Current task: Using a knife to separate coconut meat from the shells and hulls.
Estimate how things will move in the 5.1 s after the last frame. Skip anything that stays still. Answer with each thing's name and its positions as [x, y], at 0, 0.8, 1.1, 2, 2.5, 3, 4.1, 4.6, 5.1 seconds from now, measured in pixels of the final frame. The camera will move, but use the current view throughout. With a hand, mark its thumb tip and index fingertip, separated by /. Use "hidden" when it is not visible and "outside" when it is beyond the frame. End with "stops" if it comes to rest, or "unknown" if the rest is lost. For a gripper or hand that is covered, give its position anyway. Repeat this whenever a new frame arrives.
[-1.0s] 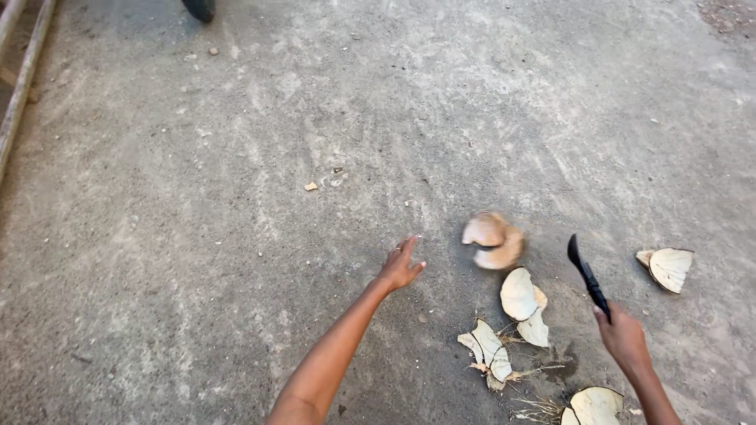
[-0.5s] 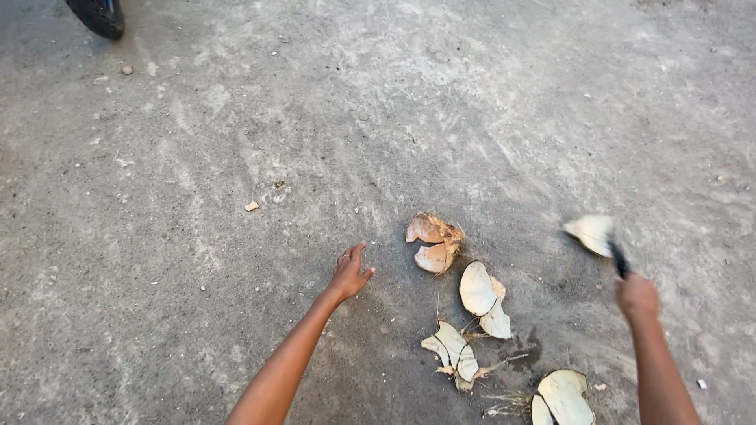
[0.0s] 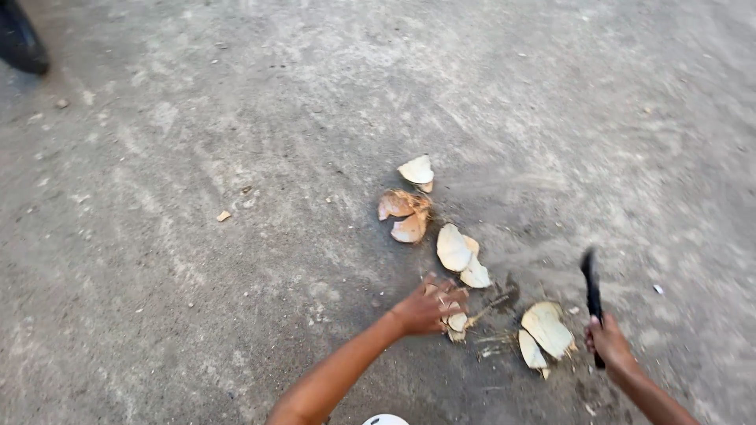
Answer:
black curved knife: [593, 297] [583, 383] outside outside outside outside [724, 414] outside outside
coconut half with white meat: hidden outside outside [739, 418] [643, 399] [644, 418] [592, 371] [590, 377] [548, 394]
jagged cracked coconut shell piece: [451, 312] [399, 321] stops
broad pale coconut shell piece: [545, 333] [418, 300] [418, 289] [434, 297] stops
left hand: [442, 322]/[463, 298] [474, 356]/[489, 337] [437, 324]/[469, 319] [523, 365]/[541, 342] [583, 387]/[579, 347] [612, 398]/[592, 359] [532, 314]/[541, 332] [583, 342]/[556, 342] [493, 382]/[489, 370]
right hand: [591, 316]/[590, 323] [596, 424]/[596, 400] outside outside outside outside outside outside outside

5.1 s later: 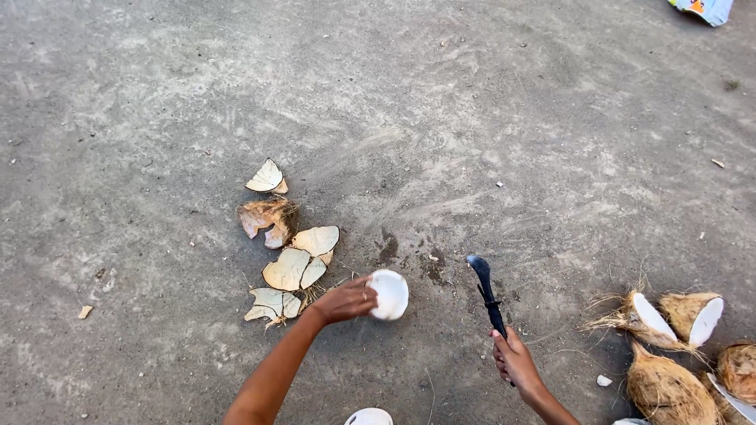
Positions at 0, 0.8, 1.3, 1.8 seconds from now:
black curved knife: [489, 301] [678, 257] [466, 287] [695, 270]
coconut half with white meat: [386, 294] [391, 245] [420, 258] [419, 253]
left hand: [377, 312]/[375, 304] [360, 230]/[373, 241] [404, 228]/[420, 241] [403, 228]/[408, 243]
right hand: [495, 334]/[489, 339] [644, 257]/[625, 261] [468, 328]/[464, 333] [659, 286]/[615, 296]

